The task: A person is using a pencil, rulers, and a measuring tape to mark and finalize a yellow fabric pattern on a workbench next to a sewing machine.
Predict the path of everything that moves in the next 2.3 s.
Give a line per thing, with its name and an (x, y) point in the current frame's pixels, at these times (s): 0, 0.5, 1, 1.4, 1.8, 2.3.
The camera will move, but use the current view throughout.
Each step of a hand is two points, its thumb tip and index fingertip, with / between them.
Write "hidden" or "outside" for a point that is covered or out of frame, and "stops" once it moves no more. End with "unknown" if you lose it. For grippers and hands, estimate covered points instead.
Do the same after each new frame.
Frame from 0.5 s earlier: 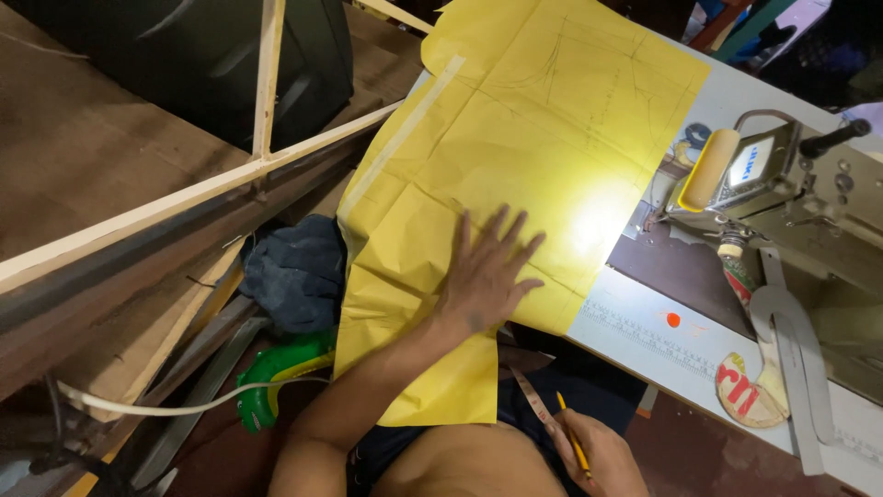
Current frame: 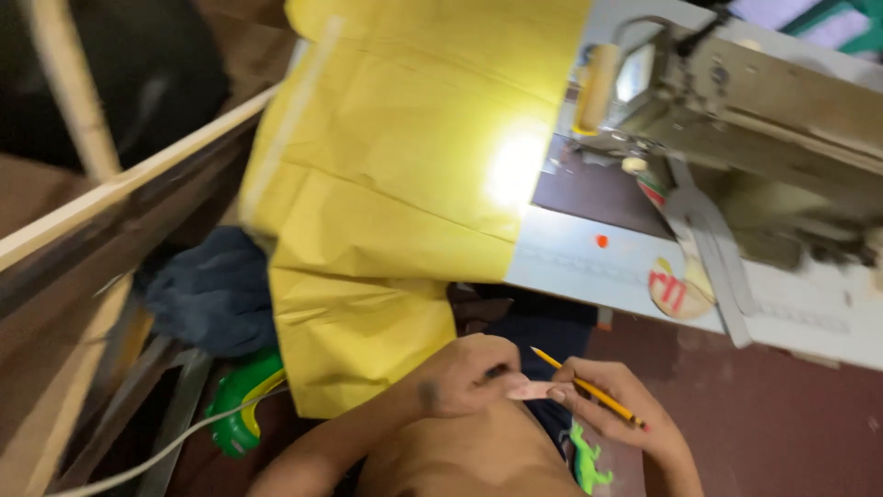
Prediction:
yellow pattern sheet: (407, 166) (407, 166) (407, 166) (407, 166) (407, 166) (414, 145)
yellow pencil: (589, 388) outside (823, 241) (880, 315) (538, 373) (476, 249)
pink measuring tape: (535, 391) (842, 368) (796, 276) (830, 286) (830, 330) (830, 330)
left hand: (524, 375)/(510, 379) (613, 368)/(627, 353) (541, 368)/(547, 332) (514, 339)/(524, 309) (434, 346)/(407, 350) (435, 290)/(422, 290)
right hand: (556, 387)/(568, 401) outside (815, 225)/(805, 224) outside (541, 386)/(500, 348) (448, 262)/(450, 226)

